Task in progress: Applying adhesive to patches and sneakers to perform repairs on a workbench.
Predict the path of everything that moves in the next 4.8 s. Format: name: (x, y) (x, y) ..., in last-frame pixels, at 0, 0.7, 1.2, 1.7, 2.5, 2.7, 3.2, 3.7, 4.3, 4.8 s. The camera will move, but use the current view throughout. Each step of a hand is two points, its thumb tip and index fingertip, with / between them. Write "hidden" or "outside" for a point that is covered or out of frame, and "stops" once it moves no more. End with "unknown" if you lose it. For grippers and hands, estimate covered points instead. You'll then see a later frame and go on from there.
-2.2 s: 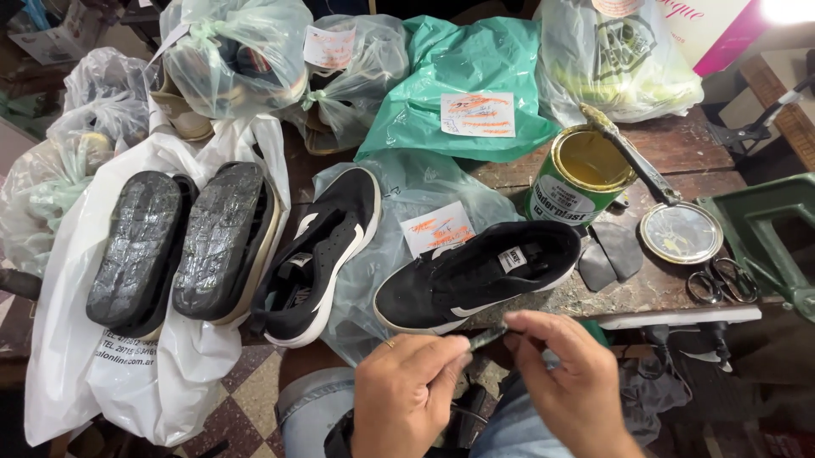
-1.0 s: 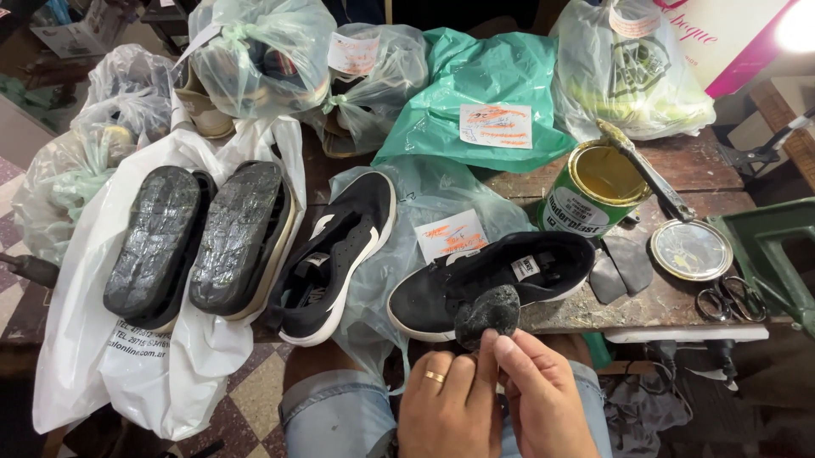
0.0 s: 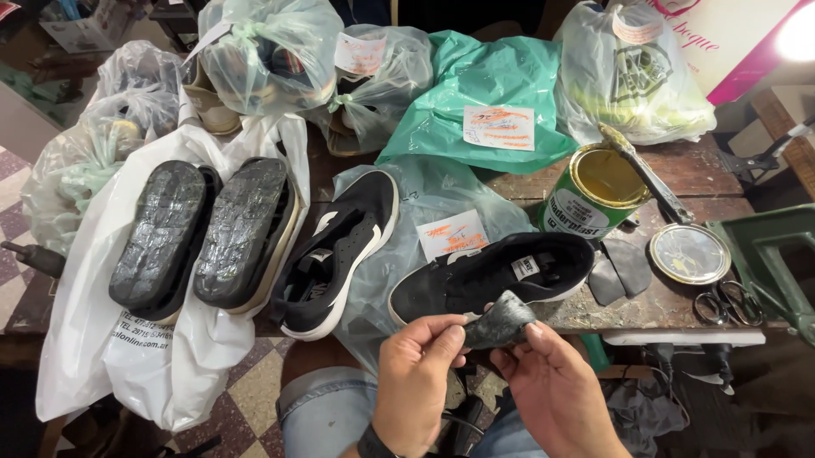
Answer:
black glue-coated patch: (498, 323) (500, 360) (499, 362) (500, 264) (471, 267) (464, 259) (480, 265) (470, 268) (466, 266) hidden
left hand: (460, 329)/(471, 319) (495, 399)/(484, 338) (474, 376)/(465, 298) (457, 286)/(449, 257) (449, 255)/(449, 252) (446, 253)/(448, 250) (456, 272)/(446, 259) (448, 260)/(442, 266) stops
right hand: (534, 329)/(522, 332) (513, 358)/(507, 355) (512, 383)/(505, 319) (514, 264)/(507, 248) (480, 260)/(478, 266) (465, 253)/(462, 253) (490, 255)/(487, 257) (484, 263)/(476, 265) (473, 255)/(473, 262) (463, 271)/(476, 276)

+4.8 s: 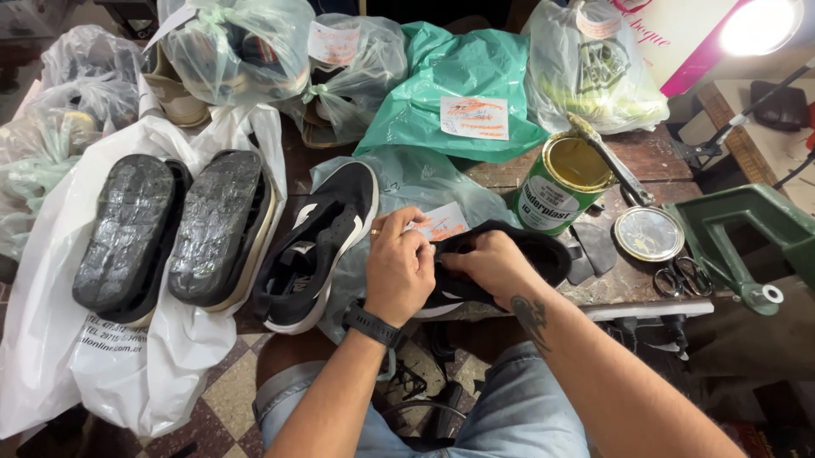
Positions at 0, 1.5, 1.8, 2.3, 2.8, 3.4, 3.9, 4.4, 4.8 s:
black glue-coated patch: hidden hidden hidden hidden hidden hidden (392, 255) (414, 278) (436, 328)
black sneaker with white sole: (469, 274) (470, 269) (472, 280) (467, 294) (452, 312) (444, 303) (401, 288) (422, 281) (411, 274)
left hand: (429, 243)/(422, 255) (431, 279)/(401, 219) (427, 269)/(416, 212) (429, 201)/(448, 180) (459, 299)/(454, 282) (445, 265)/(451, 258) (380, 257)/(384, 244) (390, 292)/(397, 271) (420, 335)/(430, 304)
right hand: (442, 259)/(455, 263) (441, 260)/(470, 272) (460, 268)/(477, 283) (483, 269)/(483, 224) (484, 318)/(509, 285) (478, 307)/(498, 282) (460, 275)/(469, 257) (477, 260)/(464, 245) (458, 318)/(437, 304)

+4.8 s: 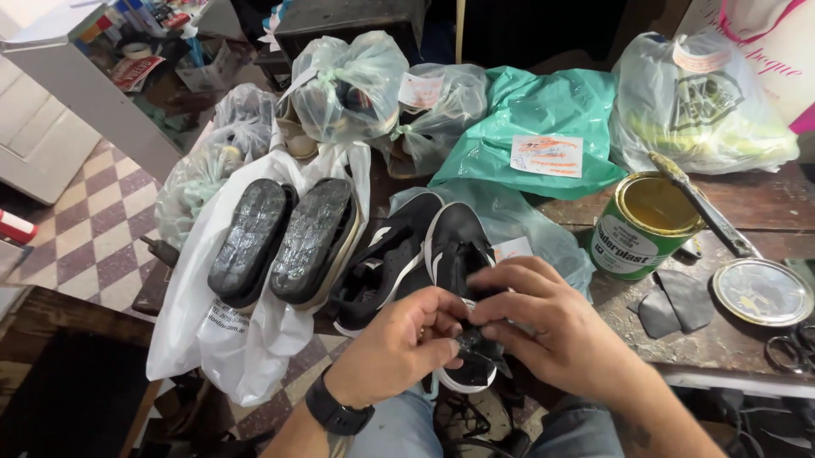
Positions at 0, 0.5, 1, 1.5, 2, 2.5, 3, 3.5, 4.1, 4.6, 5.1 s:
black glue-coated patch: (469, 338) (464, 325) (474, 357) (473, 387) (446, 306) (474, 253) (472, 255) (470, 258) (469, 261) (465, 264) (470, 272)
left hand: (455, 345)/(469, 318) (475, 340)/(459, 304) (441, 361)/(468, 342) (448, 380)/(453, 377) (449, 305)/(457, 287) (471, 265)/(479, 272) (464, 266)/(460, 267) (459, 264)/(459, 278) (457, 253)/(465, 258) (457, 258)/(463, 247) (452, 265)/(459, 254)
right hand: (486, 330)/(470, 315) (490, 319)/(484, 319) (497, 316)/(489, 318) (483, 339)/(463, 319) (489, 288)/(505, 264) (505, 293)/(499, 274) (505, 291)/(504, 273) (507, 297)/(498, 284) (506, 297)/(496, 283) (502, 301)/(496, 284) (503, 304)/(499, 288)

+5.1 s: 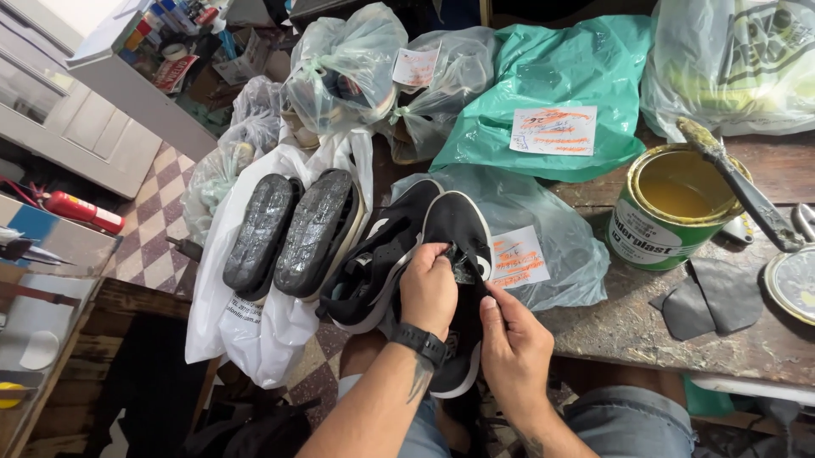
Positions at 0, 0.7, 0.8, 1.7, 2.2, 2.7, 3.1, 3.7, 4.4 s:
black sneaker with white sole: (458, 295) (453, 294) (455, 297) (462, 298) (455, 299) (453, 299) (449, 306) (446, 307) (443, 310)
left hand: (438, 259)/(450, 245) (451, 276)/(451, 294) (458, 273)/(453, 282) (462, 261)/(469, 252) (446, 269)/(442, 271) (451, 289)/(454, 295) (453, 295)/(451, 290) (440, 306)/(451, 292) (434, 311)/(461, 282)
right hand: (489, 302)/(488, 283) (478, 304)/(481, 278) (478, 308)/(478, 281) (478, 319)/(483, 289) (481, 318)/(484, 291) (487, 319)/(490, 293) (478, 311)/(487, 280) (477, 309)/(470, 296) (474, 318)/(468, 302)

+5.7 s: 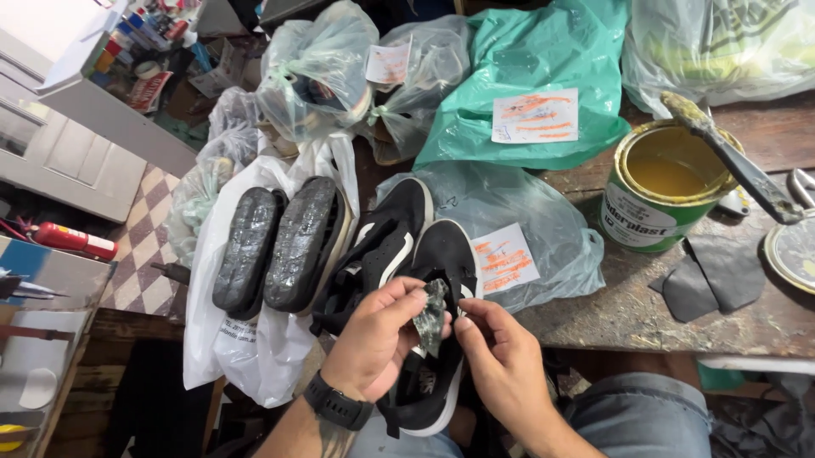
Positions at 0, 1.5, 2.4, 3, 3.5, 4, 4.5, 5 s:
black glue-coated patch: (432, 316) (419, 328) (423, 272) hidden hidden hidden hidden hidden
left hand: (424, 293)/(430, 299) (410, 316)/(427, 304) (423, 282)/(419, 308) (437, 291)/(430, 319) (437, 288)/(442, 310) (430, 288)/(439, 283) (419, 296)/(433, 293) (424, 301)/(431, 298)
right hand: (468, 320)/(461, 303) (468, 253)/(456, 272) (471, 332)/(461, 298) (469, 336)/(458, 300) (466, 334)/(451, 303) (449, 315)/(456, 281) (438, 316)/(451, 280) (450, 297)/(439, 274)

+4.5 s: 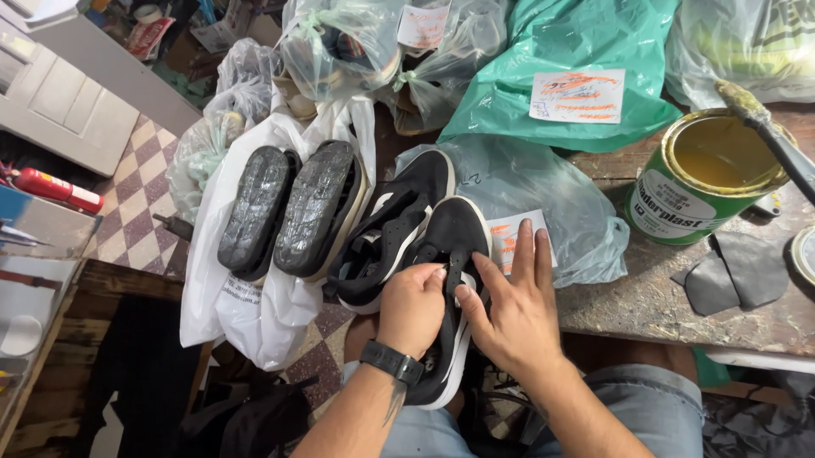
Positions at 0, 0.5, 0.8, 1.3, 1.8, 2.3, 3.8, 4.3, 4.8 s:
left hand: (440, 270)/(453, 268) (442, 276)/(449, 274) (447, 276)/(454, 274) (446, 280)/(457, 274) (446, 267)/(459, 256) (461, 279)/(468, 259) (464, 299)/(477, 269) (472, 305)/(482, 271) (472, 304)/(483, 277)
right hand: (462, 290)/(477, 257) (477, 273)/(464, 249) (471, 269)/(474, 277) (461, 268)/(455, 273) (469, 260)/(460, 267) (483, 257)/(473, 267) (472, 294)/(507, 242) (477, 217)/(442, 206) (489, 230)/(461, 213)

